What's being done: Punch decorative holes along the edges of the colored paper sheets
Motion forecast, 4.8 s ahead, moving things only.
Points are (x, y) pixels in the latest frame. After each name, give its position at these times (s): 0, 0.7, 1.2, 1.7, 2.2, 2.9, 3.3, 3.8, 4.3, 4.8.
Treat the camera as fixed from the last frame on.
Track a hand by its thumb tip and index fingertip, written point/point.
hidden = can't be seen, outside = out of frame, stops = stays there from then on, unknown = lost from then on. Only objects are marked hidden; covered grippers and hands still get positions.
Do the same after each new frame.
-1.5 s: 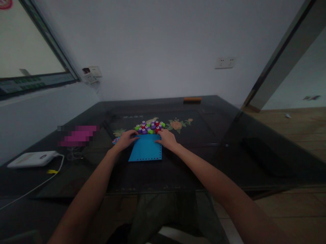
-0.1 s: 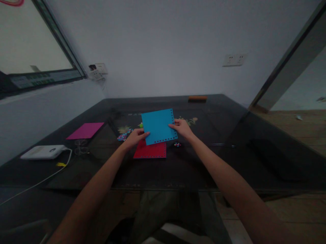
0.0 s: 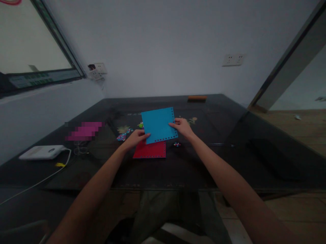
blue paper sheet: (159, 125) (159, 127) (153, 122) (139, 114) (141, 116) (156, 113) (169, 116) (167, 115) (168, 116) (173, 117)
small red craft punch: (162, 127) (162, 127) (162, 127) (162, 127) (161, 125) (185, 125) (183, 130) (181, 132) (181, 132) (180, 135)
left hand: (151, 135)/(150, 139) (154, 140)/(150, 146) (151, 136)/(146, 144) (143, 128)/(142, 133) (145, 129)/(143, 133) (157, 128)/(156, 132) (172, 131)/(171, 134) (171, 131)/(171, 132) (172, 131)/(172, 131) (173, 133)/(173, 131)
right hand: (169, 124)/(168, 123) (168, 123)/(170, 124) (174, 116)/(172, 123) (163, 126)/(165, 126) (159, 130)/(161, 126) (180, 128)/(183, 121) (181, 132)/(183, 128) (181, 132)/(181, 130) (181, 132)/(181, 130) (178, 136)/(181, 132)

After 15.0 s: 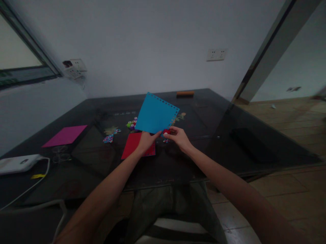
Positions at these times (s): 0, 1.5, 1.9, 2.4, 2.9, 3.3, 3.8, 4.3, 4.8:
blue paper sheet: (156, 115) (154, 124) (160, 163) (158, 162) (157, 162) (157, 165) (159, 162) (160, 161) (161, 165)
left hand: (161, 131)/(160, 128) (158, 135)/(158, 132) (155, 137)/(160, 132) (156, 141)/(161, 135) stops
right hand: (163, 136)/(166, 131) (164, 137)/(168, 127) (170, 138)/(169, 130) (171, 141)/(168, 134) (171, 141)/(167, 137) (171, 142)/(167, 137) stops

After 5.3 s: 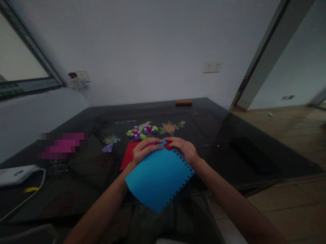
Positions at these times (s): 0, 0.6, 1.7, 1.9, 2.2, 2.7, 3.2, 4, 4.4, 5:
blue paper sheet: (160, 176) (163, 178) (164, 171) stops

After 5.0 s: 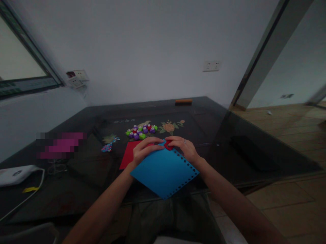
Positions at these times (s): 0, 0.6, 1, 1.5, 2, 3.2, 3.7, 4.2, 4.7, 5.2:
blue paper sheet: (165, 170) (164, 170) (163, 162) (156, 140) (158, 125) (154, 121) (156, 120) (155, 123) (163, 168) (170, 168)
small red craft punch: (169, 145) (170, 145) (174, 140) (181, 128) (201, 114) (196, 127) stops
left hand: (157, 152)/(164, 148) (156, 152)/(163, 148) (155, 146)/(160, 142) (158, 141)/(157, 143) (160, 139)/(161, 142) (158, 135)/(159, 138) (161, 137)/(163, 140) (160, 140)/(162, 139) (163, 149)/(168, 146) (159, 138)/(162, 142)
right hand: (173, 151)/(168, 146) (173, 152)/(170, 146) (173, 147)/(171, 138) (178, 132)/(178, 126) (195, 116)/(199, 112) (195, 127)/(194, 121) (164, 140)/(166, 141) (167, 137)/(167, 139) (171, 146)/(171, 146) (173, 146)/(172, 146)

